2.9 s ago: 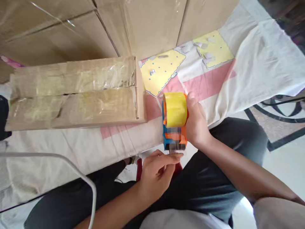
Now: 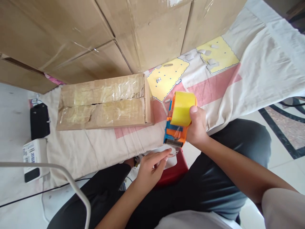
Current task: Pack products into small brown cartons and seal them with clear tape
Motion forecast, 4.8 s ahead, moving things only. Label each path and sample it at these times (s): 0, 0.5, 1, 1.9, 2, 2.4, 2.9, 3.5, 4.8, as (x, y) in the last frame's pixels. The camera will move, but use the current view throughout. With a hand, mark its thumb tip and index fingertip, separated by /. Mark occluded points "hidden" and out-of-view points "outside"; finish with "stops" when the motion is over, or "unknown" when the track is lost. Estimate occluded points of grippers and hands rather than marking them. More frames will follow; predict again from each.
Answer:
orange and blue tape dispenser with yellowish roll: hidden (180, 117) (176, 120) (175, 123) stops
left hand: (165, 158)/(172, 150) (170, 151)/(165, 148) (165, 149)/(167, 154) (168, 152)/(166, 156) (168, 152)/(165, 158) (168, 153)/(162, 159) (169, 152)/(161, 158) (167, 151)/(164, 156) (164, 149)/(169, 156)

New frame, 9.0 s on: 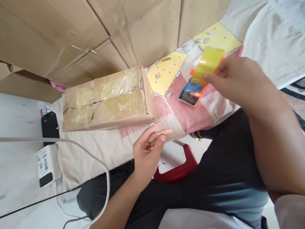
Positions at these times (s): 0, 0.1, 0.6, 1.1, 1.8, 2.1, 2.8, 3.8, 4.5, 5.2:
orange and blue tape dispenser with yellowish roll: (203, 76) (206, 79) (207, 85) stops
strip of clear tape: (163, 127) (161, 126) (167, 129) (133, 129) (87, 104) (77, 103) (91, 100) (97, 98) (123, 79) (135, 66)
left hand: (164, 136)/(161, 123) (162, 135)/(159, 122) (167, 135)/(163, 124) (142, 148)/(141, 142) (108, 125)/(97, 106) (106, 122)/(82, 104) (104, 121)/(91, 101) (110, 120)/(97, 99) (111, 118)/(96, 97) (114, 105)/(106, 80)
right hand: (213, 77)/(225, 84) (215, 76)/(227, 83) (170, 129)/(175, 137) (130, 120)/(139, 128) (84, 100)/(94, 103) (57, 99)/(80, 102) (89, 96)/(105, 101) (101, 91)/(109, 96) (161, 34)/(173, 34) (182, 52)/(189, 48)

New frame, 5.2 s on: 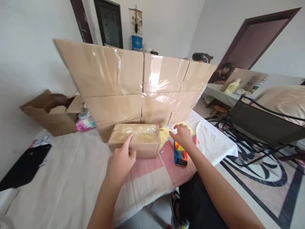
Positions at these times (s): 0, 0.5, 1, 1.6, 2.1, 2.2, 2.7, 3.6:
small brown carton with taped top: (135, 140) (135, 140) (135, 140) (127, 151) (127, 150) (127, 150) (127, 151) (128, 152)
strip of clear tape: (148, 132) (146, 136) (140, 142) hidden hidden hidden hidden hidden
left hand: (129, 152)/(130, 135) (130, 149)/(127, 137) (126, 156)/(123, 144) (123, 165)/(120, 151) (119, 167)/(116, 153) (118, 167)/(116, 153) stops
right hand: (170, 132)/(173, 131) (174, 138)/(176, 136) (156, 164)/(154, 133) (159, 173)/(157, 132) (156, 171)/(154, 135) (156, 170)/(154, 136) (155, 172)/(154, 135) (154, 173)/(154, 137)

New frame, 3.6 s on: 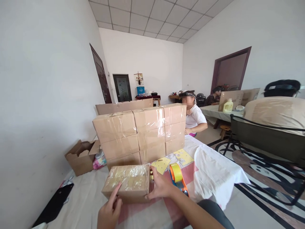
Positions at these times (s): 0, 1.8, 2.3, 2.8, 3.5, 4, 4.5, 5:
small brown carton with taped top: (128, 183) (210, 144) (200, 141) (193, 139) stops
small brown carton with open flaps: (82, 157) (82, 157) (82, 157) (82, 157) (78, 158) (70, 171) (127, 187) (122, 190)
left hand: (118, 198)/(119, 186) (130, 213)/(132, 199) (131, 215)/(133, 200) outside/(132, 212) outside/(129, 206) outside/(132, 216) (85, 188)/(92, 188) (105, 153)/(102, 152)
right hand: (148, 202)/(148, 166) (208, 159)/(226, 150) unknown

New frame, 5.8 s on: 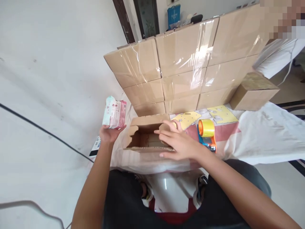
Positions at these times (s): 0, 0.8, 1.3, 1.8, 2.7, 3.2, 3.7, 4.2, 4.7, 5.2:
small brown carton with open flaps: (150, 138) (153, 139) (160, 142) (168, 134) (166, 130) (170, 131) (169, 129) (170, 129) (172, 130) (173, 132)
pastel pack of wet wipes: (114, 114) (139, 123) (141, 129) (143, 125) (165, 128) (168, 124) (174, 127) stops
left hand: (112, 124)/(115, 117) (123, 137)/(123, 117) (128, 142)/(127, 126) (133, 135)/(132, 120) (154, 129)/(165, 117) (159, 127)/(168, 118) (163, 130)/(168, 122) (167, 129)/(167, 130) (170, 130)/(171, 127) (170, 133)/(175, 128)
right hand: (160, 155)/(164, 145) (162, 158)/(166, 144) (172, 152)/(173, 145) (188, 134)/(186, 130) (185, 129)/(182, 126) (191, 131)/(187, 127) (195, 131)/(192, 127) (196, 129)/(192, 125) (195, 122)/(190, 123) (197, 124)/(194, 126)

